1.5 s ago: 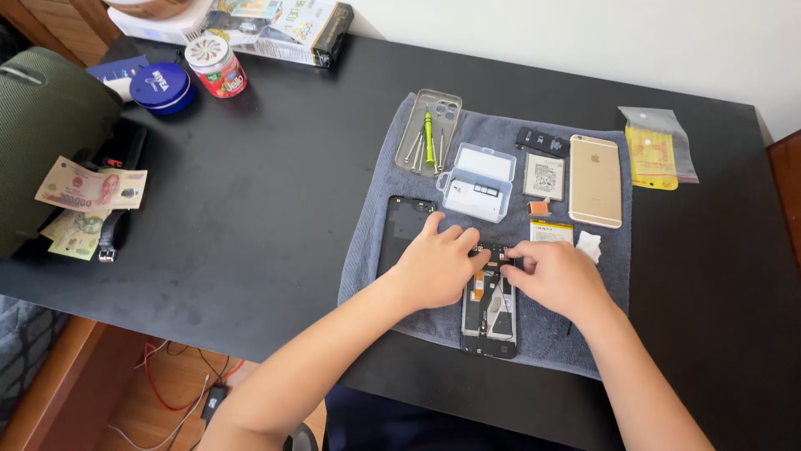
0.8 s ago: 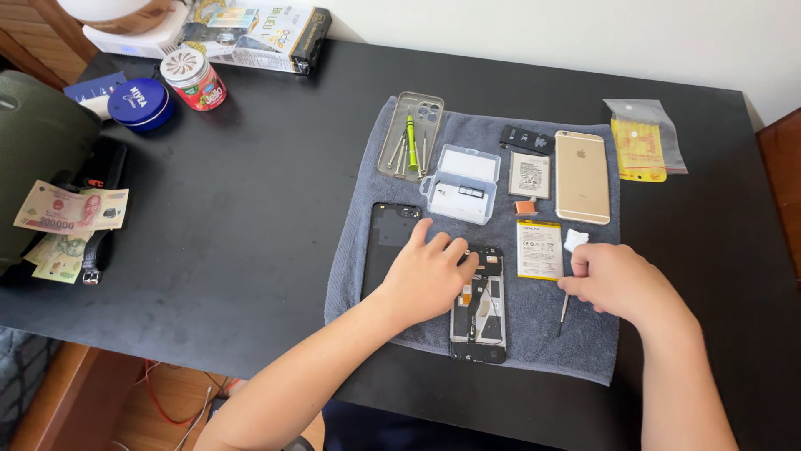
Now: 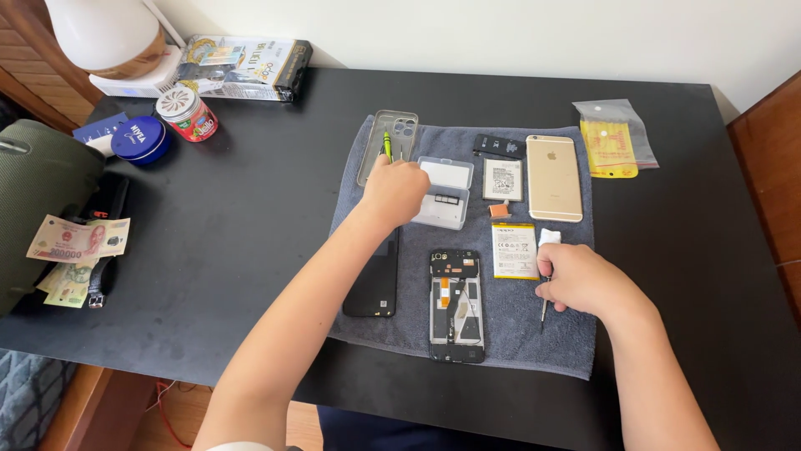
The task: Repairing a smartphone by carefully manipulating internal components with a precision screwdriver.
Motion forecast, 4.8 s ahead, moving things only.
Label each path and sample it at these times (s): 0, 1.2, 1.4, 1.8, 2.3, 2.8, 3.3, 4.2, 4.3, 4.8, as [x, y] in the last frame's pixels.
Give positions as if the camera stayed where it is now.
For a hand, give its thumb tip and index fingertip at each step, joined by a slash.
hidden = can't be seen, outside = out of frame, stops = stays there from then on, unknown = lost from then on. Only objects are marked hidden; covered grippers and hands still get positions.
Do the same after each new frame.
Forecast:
thin silver precision screwdriver: [546, 301] [548, 301] [551, 301] [539, 237] [486, 273] [482, 276] [483, 275] hidden hidden hidden
left hand: [408, 192]/[413, 196] [414, 196]/[412, 196] [415, 211]/[410, 210] [428, 283]/[426, 284] [460, 301]/[454, 289] [459, 299]/[453, 287] [457, 296]/[452, 285] [478, 347]/[482, 328] stops
right hand: [547, 295]/[544, 284] [548, 294]/[547, 282] [550, 292]/[548, 281] [533, 255]/[538, 234] [488, 271]/[500, 251] [492, 272]/[504, 255] [491, 269]/[504, 256] [496, 315]/[498, 322] [496, 319]/[499, 327] [492, 323]/[497, 333]

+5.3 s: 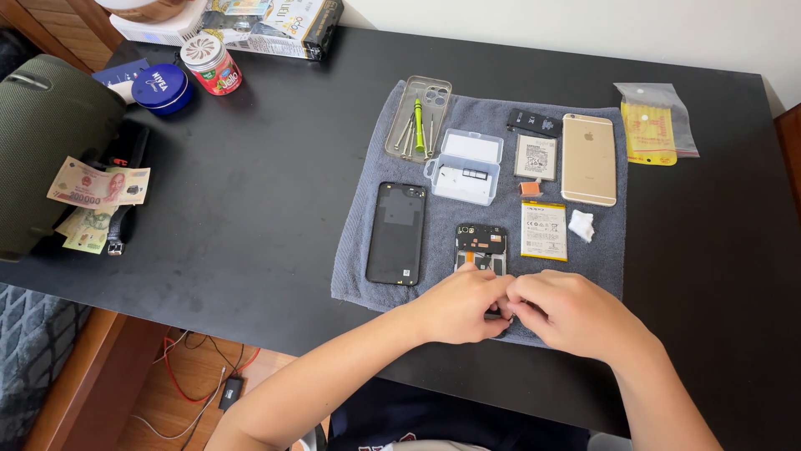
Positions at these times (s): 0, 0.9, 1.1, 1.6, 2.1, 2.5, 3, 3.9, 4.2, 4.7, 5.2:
left hand: [504, 324]/[504, 311] [490, 309]/[511, 291] [489, 309]/[511, 288] [487, 283]/[500, 277] [466, 260]/[479, 258] stops
right hand: [519, 303]/[526, 316] [513, 303]/[527, 320] [512, 304]/[526, 322] [509, 308]/[516, 320] [515, 311]/[517, 318] [517, 309]/[511, 313] [522, 311]/[526, 322] [511, 310]/[512, 314] stops

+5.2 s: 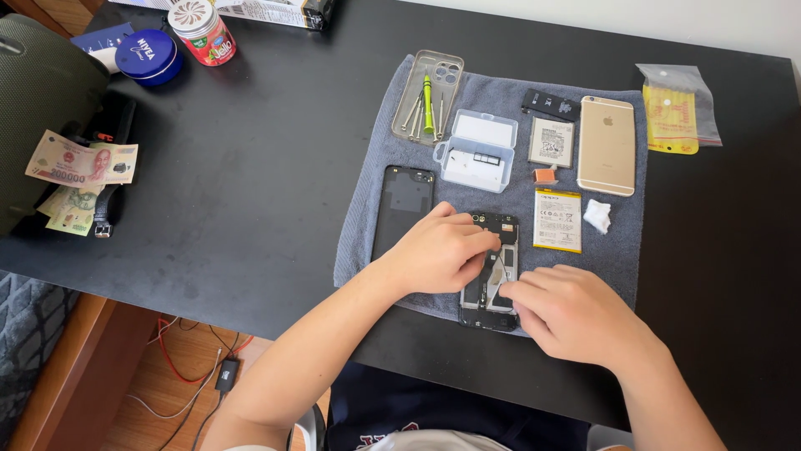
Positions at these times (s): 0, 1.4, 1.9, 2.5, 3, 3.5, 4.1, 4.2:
thin silver precision screwdriver: [507, 276] [507, 275] [509, 297] [557, 279] [563, 278] stops
left hand: [475, 251]/[488, 252] [482, 253]/[485, 253] [450, 164]/[448, 163] [470, 176]/[470, 169] [468, 167]/[468, 167] [466, 176]/[467, 173] stops
right hand: [524, 303]/[517, 306] [516, 300]/[522, 311] [519, 298]/[517, 301] [561, 267]/[551, 269] [569, 263]/[553, 262] stops

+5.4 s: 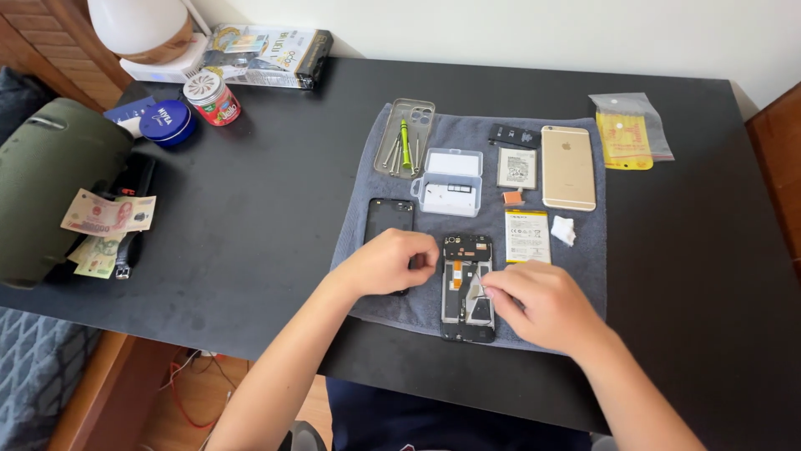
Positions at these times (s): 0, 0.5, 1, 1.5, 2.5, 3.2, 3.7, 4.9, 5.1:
thin silver precision screwdriver: [488, 297] [490, 281] [493, 277] [494, 275] [491, 277] [492, 281] [481, 292] hidden hidden
left hand: [428, 272]/[427, 269] [438, 276]/[447, 280] [432, 265]/[445, 268] [442, 262]/[448, 262] [448, 273]/[450, 262] [451, 280]/[457, 271] [453, 300]/[462, 291] [449, 324]/[457, 295] [448, 323]/[448, 304]
right hand: [492, 288]/[479, 285] [480, 280]/[476, 265] [483, 274]/[477, 259] [487, 270]/[483, 256] [484, 275]/[480, 264] [486, 279]/[481, 269] [478, 293]/[469, 289] [453, 308]/[462, 312] [452, 308]/[462, 314]

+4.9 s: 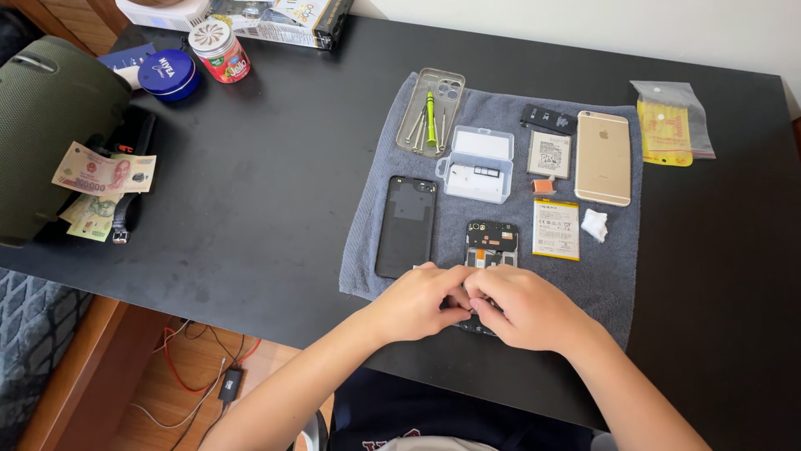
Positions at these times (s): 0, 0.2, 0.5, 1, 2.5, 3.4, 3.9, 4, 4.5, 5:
left hand: [470, 316]/[481, 286] [468, 315]/[471, 295] [470, 316]/[470, 299] [463, 312]/[478, 287] [455, 290]/[475, 266] stops
right hand: [476, 300]/[486, 305] [475, 299]/[486, 306] [478, 300]/[488, 308] [472, 300]/[485, 309] [459, 301]/[463, 308] stops

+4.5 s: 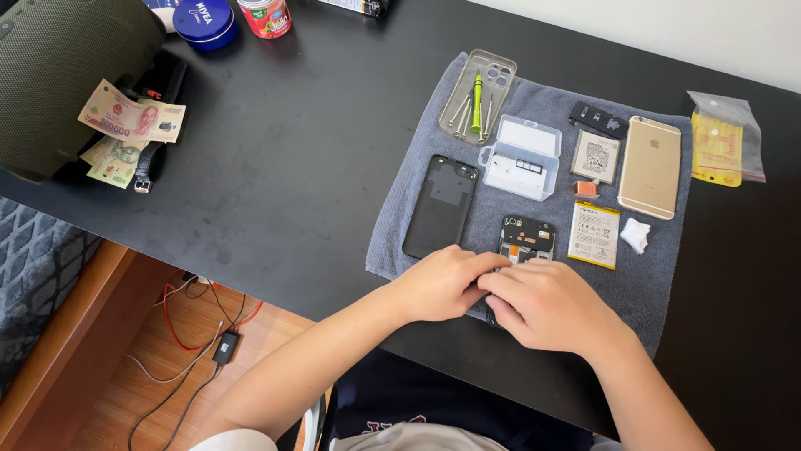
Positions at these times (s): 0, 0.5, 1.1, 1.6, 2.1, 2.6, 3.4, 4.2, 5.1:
thin silver precision screwdriver: hidden hidden hidden hidden [581, 319] [588, 307] [592, 306] [601, 311] [593, 311]
left hand: [485, 286]/[509, 264] [483, 286]/[509, 264] [481, 287]/[510, 264] [482, 285]/[506, 262] [502, 174]/[501, 172] [486, 155]/[492, 173] [494, 161]/[490, 163] [543, 303]/[545, 298] [552, 310]/[555, 301]
right hand: [490, 294]/[497, 301] [492, 294]/[493, 302] [488, 292]/[494, 305] [494, 291]/[487, 296] [577, 312]/[567, 304] [592, 302]/[583, 293] [596, 300]/[588, 291] [601, 301]/[595, 292] [596, 306]/[590, 297]

